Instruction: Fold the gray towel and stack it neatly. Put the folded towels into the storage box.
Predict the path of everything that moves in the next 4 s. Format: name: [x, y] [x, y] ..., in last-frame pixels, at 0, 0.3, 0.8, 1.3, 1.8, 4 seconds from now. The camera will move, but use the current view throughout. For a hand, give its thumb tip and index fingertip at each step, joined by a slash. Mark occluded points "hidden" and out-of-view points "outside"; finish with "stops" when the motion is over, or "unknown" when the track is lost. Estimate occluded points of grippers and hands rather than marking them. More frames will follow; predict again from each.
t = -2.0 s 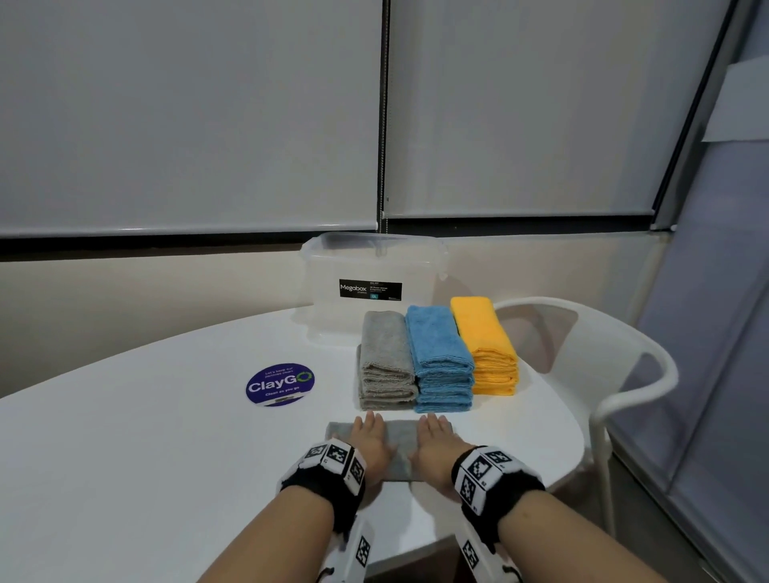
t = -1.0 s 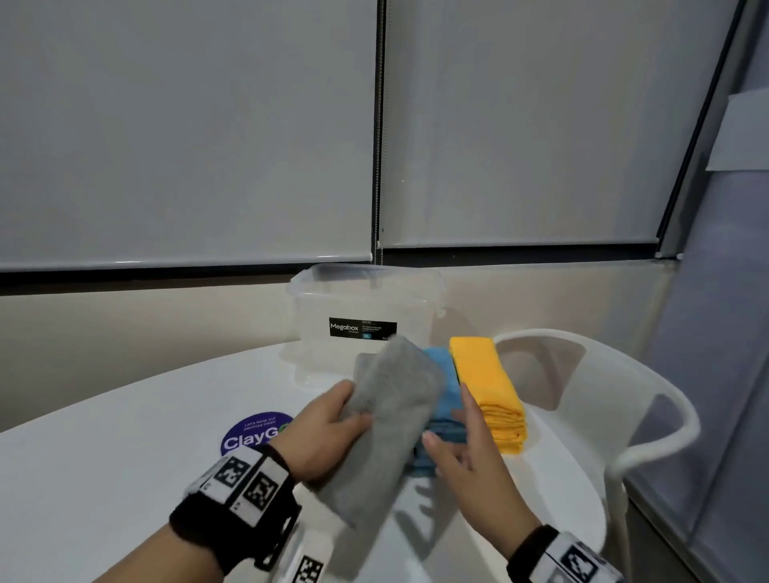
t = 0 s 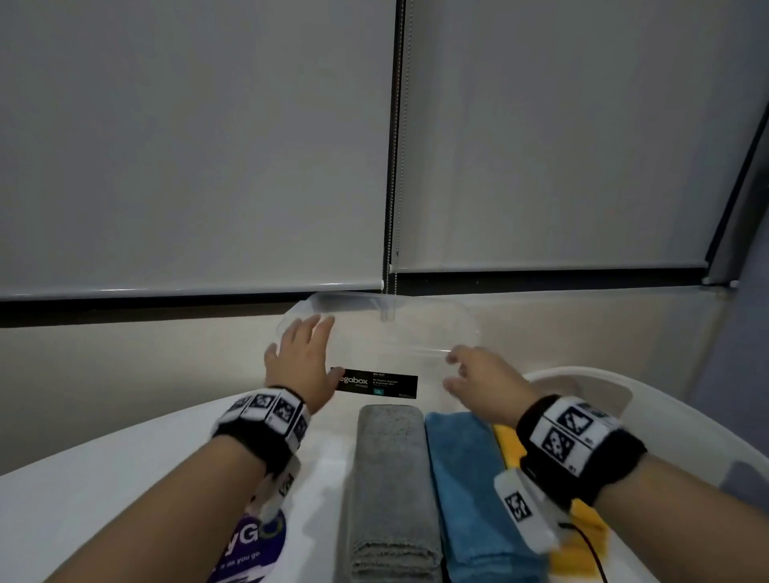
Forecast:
clear plastic storage box: [377, 363] [375, 363] [279, 364] [167, 486] [168, 460] [168, 460]
left hand: [343, 363]/[330, 314] [324, 357]/[331, 339] [213, 369]/[215, 349] [42, 515]/[42, 490] outside/[162, 563] unknown
right hand: [445, 375]/[446, 354] [450, 360]/[454, 357] [374, 350]/[376, 351] [286, 456]/[293, 464] [381, 468]/[367, 432] unknown

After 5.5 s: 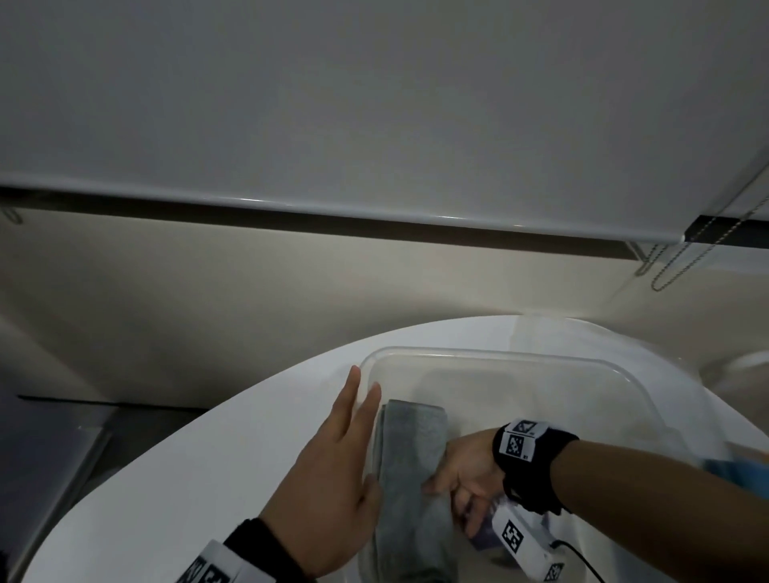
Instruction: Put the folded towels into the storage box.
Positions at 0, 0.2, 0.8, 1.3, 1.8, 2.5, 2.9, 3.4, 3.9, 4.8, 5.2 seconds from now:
folded gray towels: [412, 490] [416, 491] [404, 501] [438, 483] [438, 483] [438, 483] [438, 483] [438, 483] hidden hidden hidden
folded gray towels: [609, 503] [609, 503] [609, 503] [609, 503] [609, 503] [610, 489] [759, 512] [649, 461] [440, 447] [427, 459] [414, 470]
left hand: [374, 480]/[379, 380] [375, 479]/[379, 379] [382, 476]/[386, 378] [380, 463]/[393, 386] outside [695, 530]/[641, 480] outside outside/[710, 348] [487, 441]/[467, 383] [436, 449]/[421, 373] [421, 477]/[390, 368]
right hand: [422, 497]/[413, 505] [431, 505]/[467, 507] [418, 564]/[396, 435] [522, 426]/[506, 379] outside outside/[748, 503] outside outside/[764, 454] [491, 485]/[463, 455] [437, 480]/[424, 473] [427, 499]/[415, 458]

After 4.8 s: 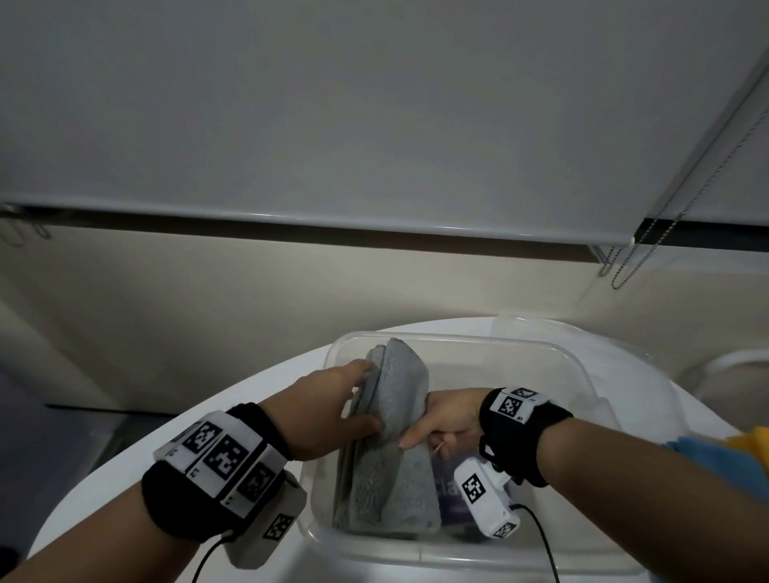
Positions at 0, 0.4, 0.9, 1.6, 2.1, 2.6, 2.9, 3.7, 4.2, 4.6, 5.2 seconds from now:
folded gray towels: [392, 439] [381, 449] [372, 462] [393, 457] stops
folded blue towels: [719, 463] [719, 463] [719, 463] [719, 463] [719, 463] [726, 541] [720, 542] [651, 537] [666, 545] [693, 560] outside
left hand: [384, 417]/[379, 355] [369, 439]/[351, 351] [340, 439]/[344, 385] [340, 430]/[345, 357] [516, 442]/[500, 389] outside/[713, 488] outside/[692, 526] [709, 579]/[638, 541] [660, 547]/[628, 515] [667, 554]/[637, 510] outside
right hand: [394, 452]/[385, 448] [381, 465]/[380, 436] [355, 522]/[348, 410] [356, 457]/[377, 429] [707, 384]/[712, 397] outside outside [694, 561]/[690, 543] [692, 568]/[703, 554] outside/[725, 560] outside

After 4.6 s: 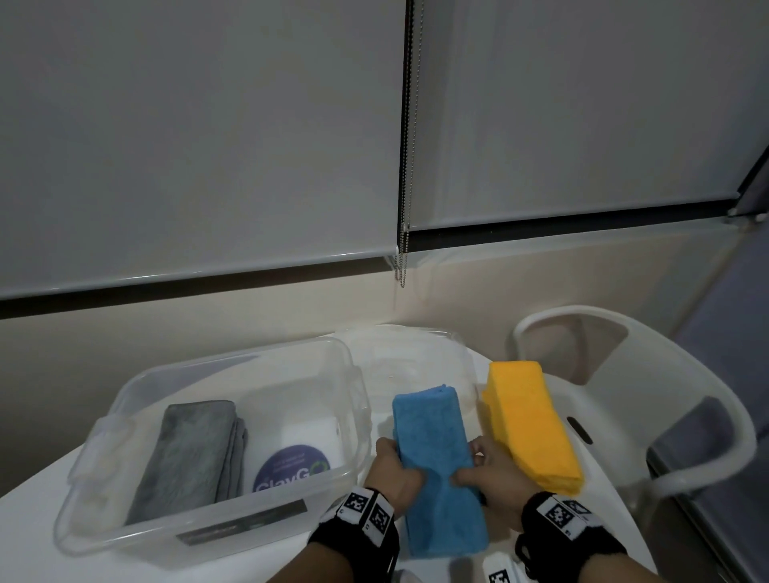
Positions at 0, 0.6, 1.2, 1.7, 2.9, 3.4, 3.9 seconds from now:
folded blue towels: [437, 469] [435, 414] [261, 414] [248, 453] stops
folded blue towels: hidden [421, 502] [421, 502] [421, 502] [408, 455] [410, 478] [237, 363]
left hand: [419, 471]/[404, 447] [425, 402]/[403, 367] [262, 404]/[260, 404] [244, 423]/[228, 428] [312, 409]/[306, 377] [298, 488]/[312, 479] [265, 371]/[296, 386]
right hand: [446, 484]/[458, 461] [443, 420]/[435, 361] [277, 412]/[272, 413] [281, 431]/[318, 434] [432, 441]/[450, 422] [421, 495]/[437, 480] [321, 371]/[347, 339]

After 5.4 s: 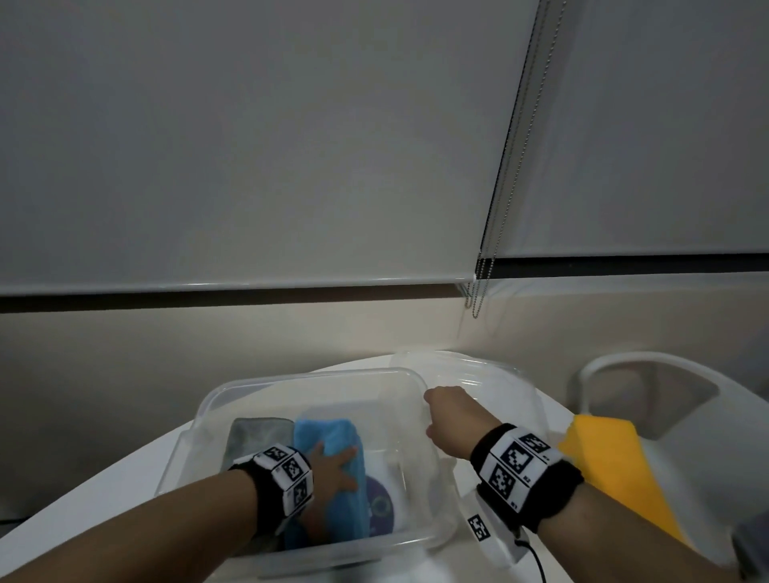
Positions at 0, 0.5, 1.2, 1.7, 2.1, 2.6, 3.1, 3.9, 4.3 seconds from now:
folded blue towels: [333, 478] [336, 481] [378, 452] stops
folded yellow towels: [618, 471] [618, 471] [618, 471] [618, 471] [639, 505] [625, 505] [624, 503] [606, 442] [455, 463]
left hand: [325, 532]/[359, 481] [344, 520]/[366, 462] [509, 517]/[474, 479] [537, 518]/[484, 463] [654, 483]/[605, 458] [625, 532]/[577, 500] [627, 529]/[601, 505] [605, 385]/[514, 334] [431, 431]/[412, 394]
right hand: [439, 417]/[436, 421] [438, 427]/[432, 417] [476, 460]/[475, 428] [580, 439]/[566, 422] [645, 489]/[649, 483] [640, 514]/[670, 517] [639, 517]/[659, 508] [642, 472]/[587, 397] [465, 447]/[483, 386]

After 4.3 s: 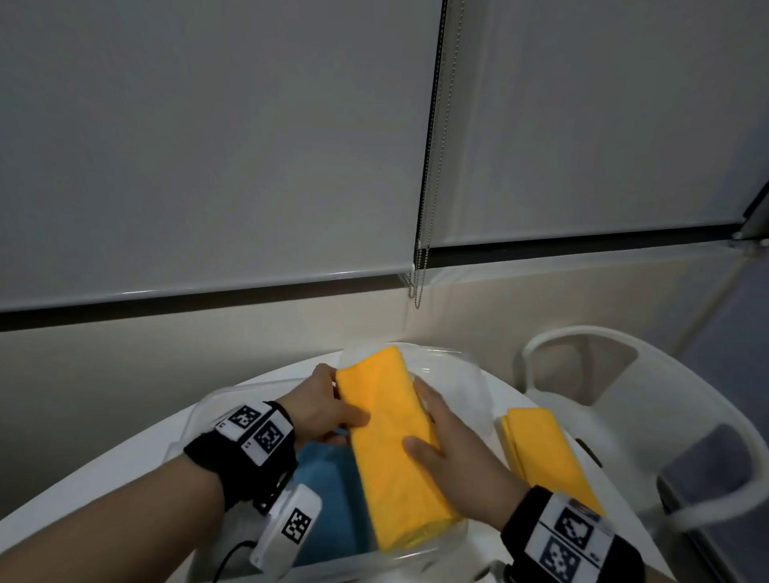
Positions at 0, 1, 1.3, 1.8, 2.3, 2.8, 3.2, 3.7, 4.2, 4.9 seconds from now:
folded yellow towels: [394, 447] [392, 475] [396, 479] [395, 485] [394, 489] [394, 489] [393, 487] [393, 492] [400, 482] [400, 482]
folded yellow towels: [547, 457] [547, 457] [547, 457] [547, 457] [547, 457] [547, 457] [547, 457] [547, 457] [549, 472] [528, 391]
left hand: [369, 419]/[351, 385] [399, 465]/[376, 396] [419, 528]/[408, 414] [392, 535]/[382, 430] [380, 522]/[375, 437] [372, 506]/[369, 454] [417, 428]/[382, 420] [414, 499]/[397, 442] [376, 459]/[358, 407] [394, 424]/[367, 389]
right hand: [399, 429]/[415, 368] [440, 451]/[431, 414] [434, 436]/[440, 399] [433, 436]/[437, 399] [434, 440]/[440, 406] [434, 440]/[440, 406] [434, 433]/[438, 404] [438, 434]/[437, 404] [542, 477]/[567, 464] [516, 403]/[527, 367]

